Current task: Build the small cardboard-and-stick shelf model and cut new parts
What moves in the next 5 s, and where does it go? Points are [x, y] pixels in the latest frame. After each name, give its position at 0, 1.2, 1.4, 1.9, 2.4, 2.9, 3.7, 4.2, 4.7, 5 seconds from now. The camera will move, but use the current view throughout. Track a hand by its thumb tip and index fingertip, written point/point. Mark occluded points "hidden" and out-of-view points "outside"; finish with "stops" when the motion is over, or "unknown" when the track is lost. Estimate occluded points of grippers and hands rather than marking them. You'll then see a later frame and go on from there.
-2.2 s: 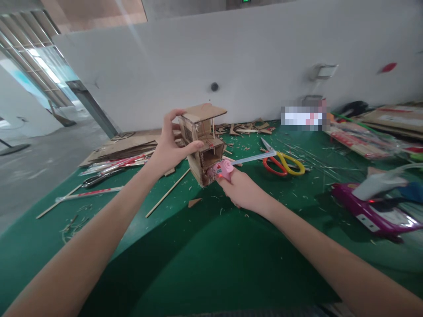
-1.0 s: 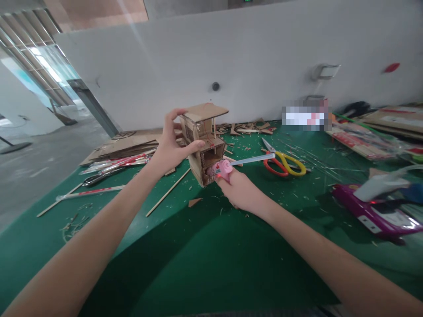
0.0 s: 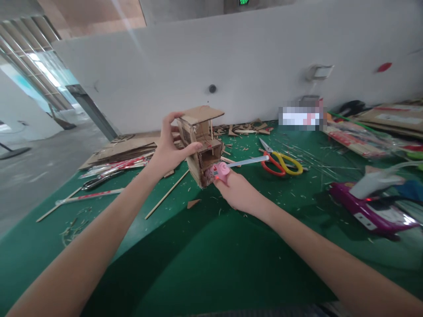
pink hot glue gun: [219, 172] [218, 171] [216, 172] [219, 173] [217, 172] [220, 178] [210, 178] stops
right hand: [214, 178]/[214, 179] [213, 178]/[214, 179] [213, 179]/[214, 180] [214, 179]/[212, 177] [213, 179]/[213, 178] [217, 184]/[215, 187] [210, 187]/[206, 185] [209, 187]/[207, 183] [209, 185]/[206, 187] [210, 184]/[210, 188]

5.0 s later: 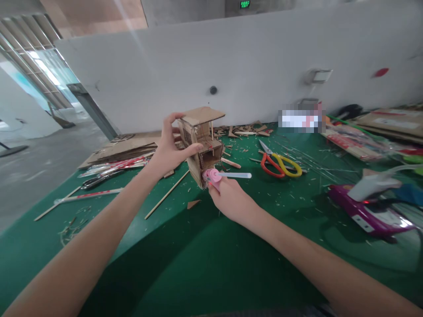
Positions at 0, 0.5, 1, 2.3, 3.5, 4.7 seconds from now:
pink hot glue gun: [213, 177] [217, 176] stops
right hand: [212, 185]/[211, 188] [215, 184]/[215, 184] [217, 182]/[218, 181] [218, 181]/[219, 184] [218, 183]/[217, 184] [217, 183]/[216, 180]

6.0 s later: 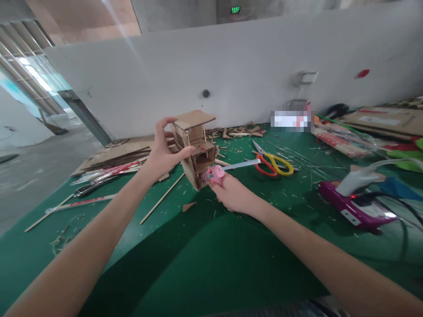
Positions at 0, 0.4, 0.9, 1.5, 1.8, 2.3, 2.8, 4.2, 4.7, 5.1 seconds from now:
cardboard-and-stick shelf model: [194, 150] [194, 149] [194, 150] [194, 149] [194, 149] [194, 149] [191, 149] [184, 153] [189, 161] [189, 162]
pink hot glue gun: [215, 174] [218, 175] [219, 175] [216, 173] [215, 173] [220, 175] [229, 170] [241, 166] [228, 176] [223, 179]
left hand: [191, 152]/[175, 120] [191, 152]/[175, 120] [192, 152]/[175, 120] [193, 151]/[175, 120] [193, 152]/[176, 119] [191, 152]/[175, 120] [179, 146]/[161, 118] [172, 149]/[167, 118] [174, 155]/[177, 126] [173, 152]/[178, 133]
right hand: [211, 181]/[212, 183] [214, 182]/[216, 187] [214, 181]/[216, 186] [211, 180]/[212, 184] [208, 180]/[210, 184] [214, 182]/[217, 188] [219, 176]/[222, 190] [234, 173]/[244, 183] [222, 186]/[227, 192] [217, 190]/[223, 198]

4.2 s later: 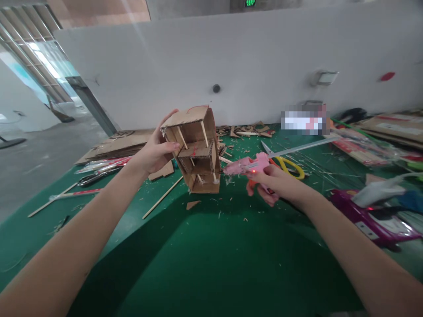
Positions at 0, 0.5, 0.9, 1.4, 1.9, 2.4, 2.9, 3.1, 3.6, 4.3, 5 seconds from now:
cardboard-and-stick shelf model: [195, 150] [200, 158] [199, 160] [198, 160] [200, 162] [200, 160] [205, 159] stops
pink hot glue gun: [254, 167] [239, 177] [233, 179] [228, 181] [229, 184] [232, 182] [235, 177] [235, 177] [232, 179] stops
left hand: [183, 144]/[179, 111] [186, 150]/[190, 120] [184, 147]/[190, 128] [178, 141]/[188, 126] [181, 145]/[191, 127] [194, 146]/[193, 112] [204, 166]/[198, 111] [206, 161]/[199, 113] [199, 164]/[198, 118] [203, 165]/[202, 119] [201, 167]/[204, 119]
right hand: [246, 175]/[256, 186] [232, 187]/[236, 193] [226, 190]/[232, 199] [219, 191]/[229, 206] [222, 194]/[234, 206] [224, 188]/[232, 204] [226, 184]/[232, 201] [225, 185]/[231, 202] [224, 189]/[240, 201] [221, 190]/[242, 204] [222, 191]/[246, 205]

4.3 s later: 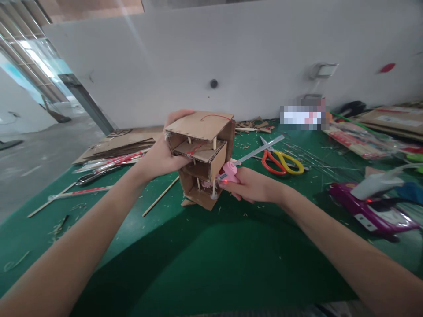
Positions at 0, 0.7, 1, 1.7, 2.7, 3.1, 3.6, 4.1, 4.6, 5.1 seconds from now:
left hand: [200, 161]/[198, 113] [199, 163]/[199, 113] [198, 162]/[199, 111] [197, 162]/[199, 112] [197, 159]/[197, 112] [196, 160]/[196, 112] [199, 161]/[198, 112] [200, 160]/[198, 111] [200, 158]/[202, 112] [197, 153]/[191, 110]
right hand: [219, 185]/[240, 199] [221, 187]/[244, 200] [220, 187]/[243, 201] [221, 188]/[244, 200] [223, 187]/[245, 199] [222, 187]/[238, 197] [221, 187]/[241, 201] [221, 188]/[241, 200] [221, 188]/[242, 199] [228, 183]/[242, 193]

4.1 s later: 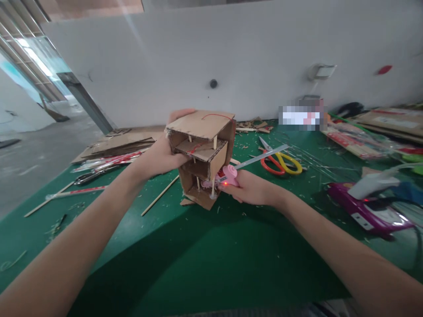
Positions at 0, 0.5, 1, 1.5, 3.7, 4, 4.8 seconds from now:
cardboard-and-stick shelf model: [201, 158] [204, 158] [200, 153] [194, 145] [192, 148] [195, 149] [197, 149]
pink hot glue gun: [227, 176] [231, 176] [235, 174] [250, 162] [246, 159] stops
left hand: [200, 159]/[198, 111] [200, 157]/[202, 112] [197, 152]/[192, 109] [192, 144]/[179, 105] [190, 142]/[177, 106] [192, 144]/[181, 106] [193, 144]/[180, 107]
right hand: [221, 187]/[240, 200] [221, 187]/[241, 199] [227, 182]/[242, 193] [243, 168]/[254, 181] [195, 174]/[192, 179] stops

